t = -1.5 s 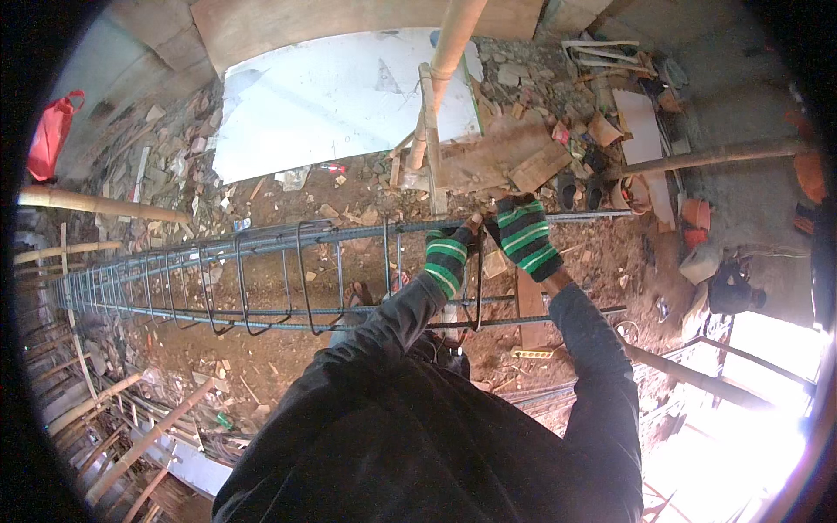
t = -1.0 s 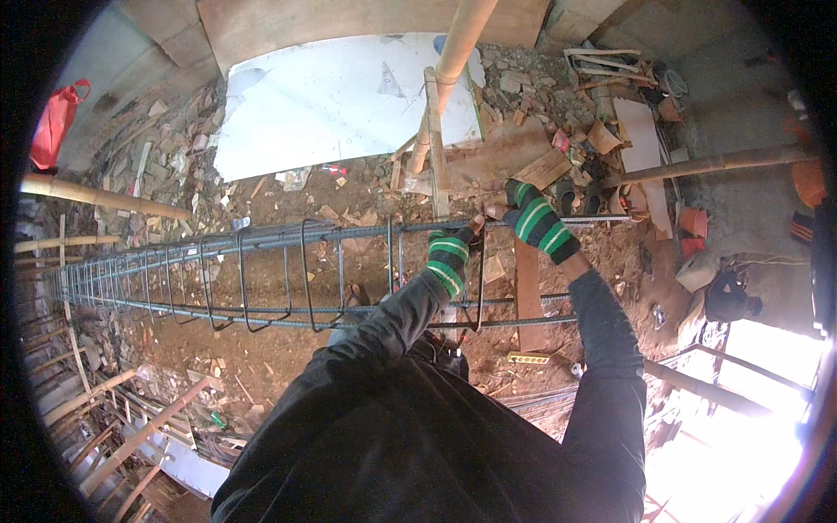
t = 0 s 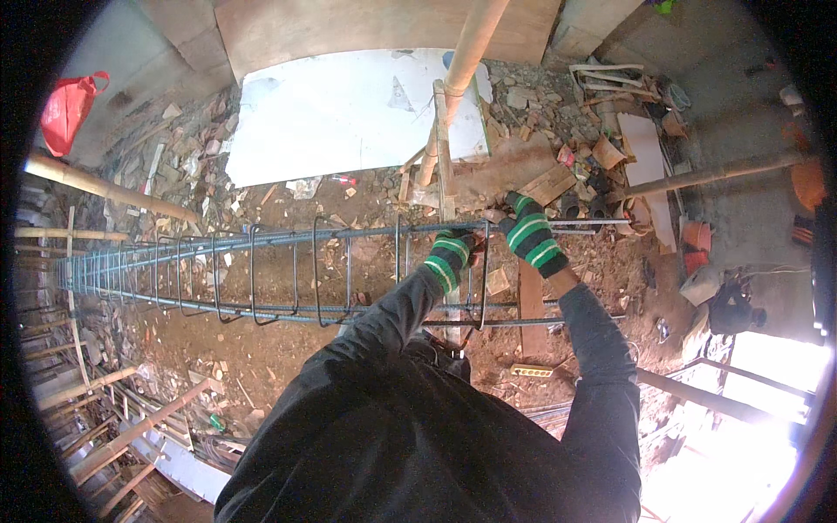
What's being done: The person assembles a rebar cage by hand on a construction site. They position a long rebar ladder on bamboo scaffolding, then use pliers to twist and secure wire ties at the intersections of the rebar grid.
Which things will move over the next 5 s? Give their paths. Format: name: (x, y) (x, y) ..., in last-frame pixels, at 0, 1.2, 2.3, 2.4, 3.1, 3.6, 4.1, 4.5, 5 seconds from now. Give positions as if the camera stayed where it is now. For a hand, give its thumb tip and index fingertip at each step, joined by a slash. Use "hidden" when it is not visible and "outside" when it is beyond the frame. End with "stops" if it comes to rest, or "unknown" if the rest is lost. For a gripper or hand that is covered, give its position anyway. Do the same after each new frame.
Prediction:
left hand: (481, 231)/(478, 233) (470, 220)/(478, 220) (471, 186)/(481, 184) (468, 177)/(476, 177) (387, 111)/(358, 59) (339, 241)/(327, 200) (348, 300)/(321, 235) (370, 299)/(374, 271) (344, 323)/(350, 302)
right hand: (489, 213)/(492, 206) (492, 216)/(492, 211) (499, 226)/(497, 223) (499, 225)/(498, 221) (493, 217)/(492, 206) (501, 212)/(509, 198) (541, 296)/(551, 285) (470, 355)/(476, 342) (470, 349)/(473, 344)

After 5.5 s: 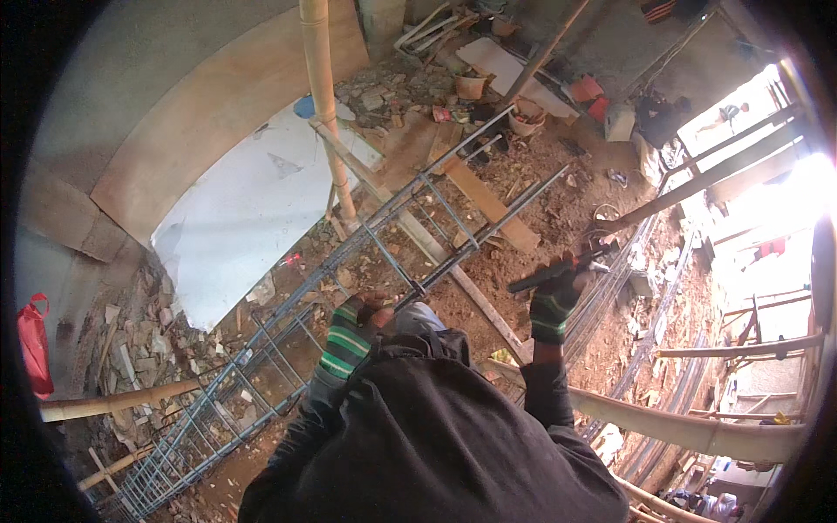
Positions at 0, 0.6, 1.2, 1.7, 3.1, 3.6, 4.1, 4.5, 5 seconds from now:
pliers with black and orange handles: (565, 267) (444, 155) (431, 124) (422, 125) (425, 132) (423, 136) (425, 134) stops
left hand: (391, 311)/(385, 296) (406, 242)/(397, 232) (452, 199)/(432, 194) (453, 188)/(439, 184) (446, 185)/(441, 183) (451, 179)/(442, 179) stops
right hand: (577, 267)/(571, 257) (480, 160)/(474, 152) (436, 128)/(439, 123) (436, 127)/(433, 123) (438, 121)/(436, 121) (436, 129)/(432, 127) (455, 124)/(446, 119) (459, 118)/(449, 113) (447, 114)/(440, 110)

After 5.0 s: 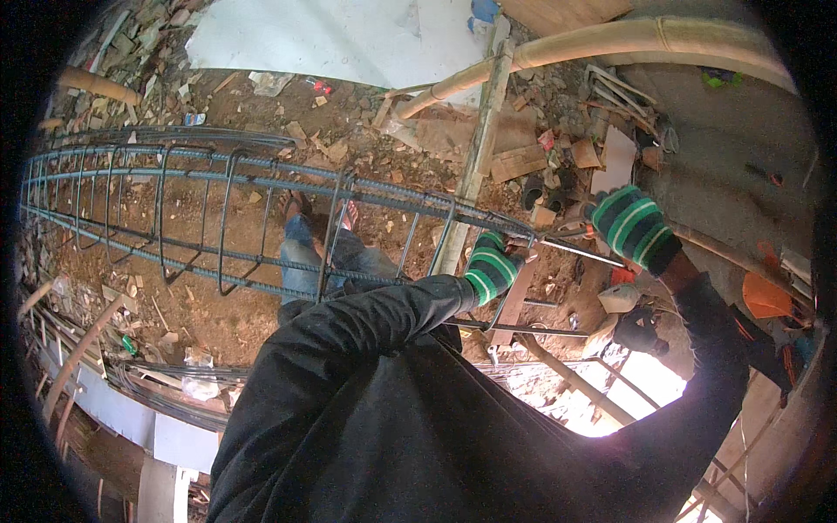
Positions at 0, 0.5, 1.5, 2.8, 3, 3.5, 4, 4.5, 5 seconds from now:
pliers with black and orange handles: (586, 229) (588, 243) (590, 233) (586, 225) (583, 222) (592, 208) (581, 213) (596, 214) (600, 215)
left hand: (530, 254)/(526, 242) (529, 254)/(525, 244) (532, 252)/(525, 237) (527, 275)/(519, 242) (557, 256)/(569, 208) (590, 235)/(572, 227) (568, 240)/(561, 219) (599, 262)/(596, 223) (600, 246)/(585, 235)
right hand: (601, 225)/(602, 215) (598, 247)/(603, 238) (612, 240)/(607, 220) (606, 238)/(606, 228) (604, 236)/(604, 225) (616, 208)/(611, 187) (611, 201)/(611, 195) (609, 215)/(610, 201) (615, 216)/(601, 187)

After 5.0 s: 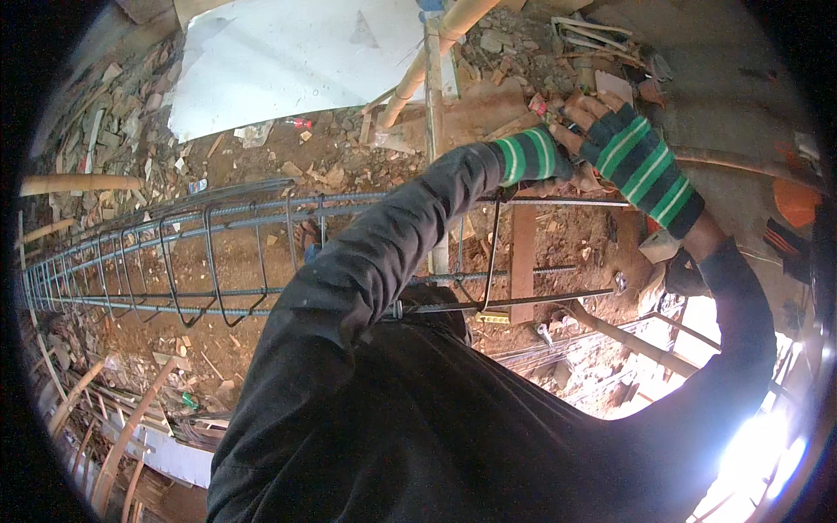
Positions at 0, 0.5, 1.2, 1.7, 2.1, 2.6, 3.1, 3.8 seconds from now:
pliers with black and orange handles: (570, 154) (567, 158) (567, 168) (557, 147) (573, 92) (534, 140) (534, 208) (269, 311)
left hand: (583, 188)/(567, 181) (567, 205)/(551, 175) (577, 170)/(566, 180) (524, 44)/(557, 86) (465, 59)/(473, 67) (519, 99)/(499, 85) (343, 135)/(334, 154) (263, 350)/(275, 303)
right hand: (586, 149)/(555, 123) (597, 144)/(592, 135) (590, 150)/(582, 137) (593, 133)/(580, 117) (585, 138)/(596, 113) (541, 170)/(557, 161) (493, 250)/(484, 246) (302, 350)/(320, 318)

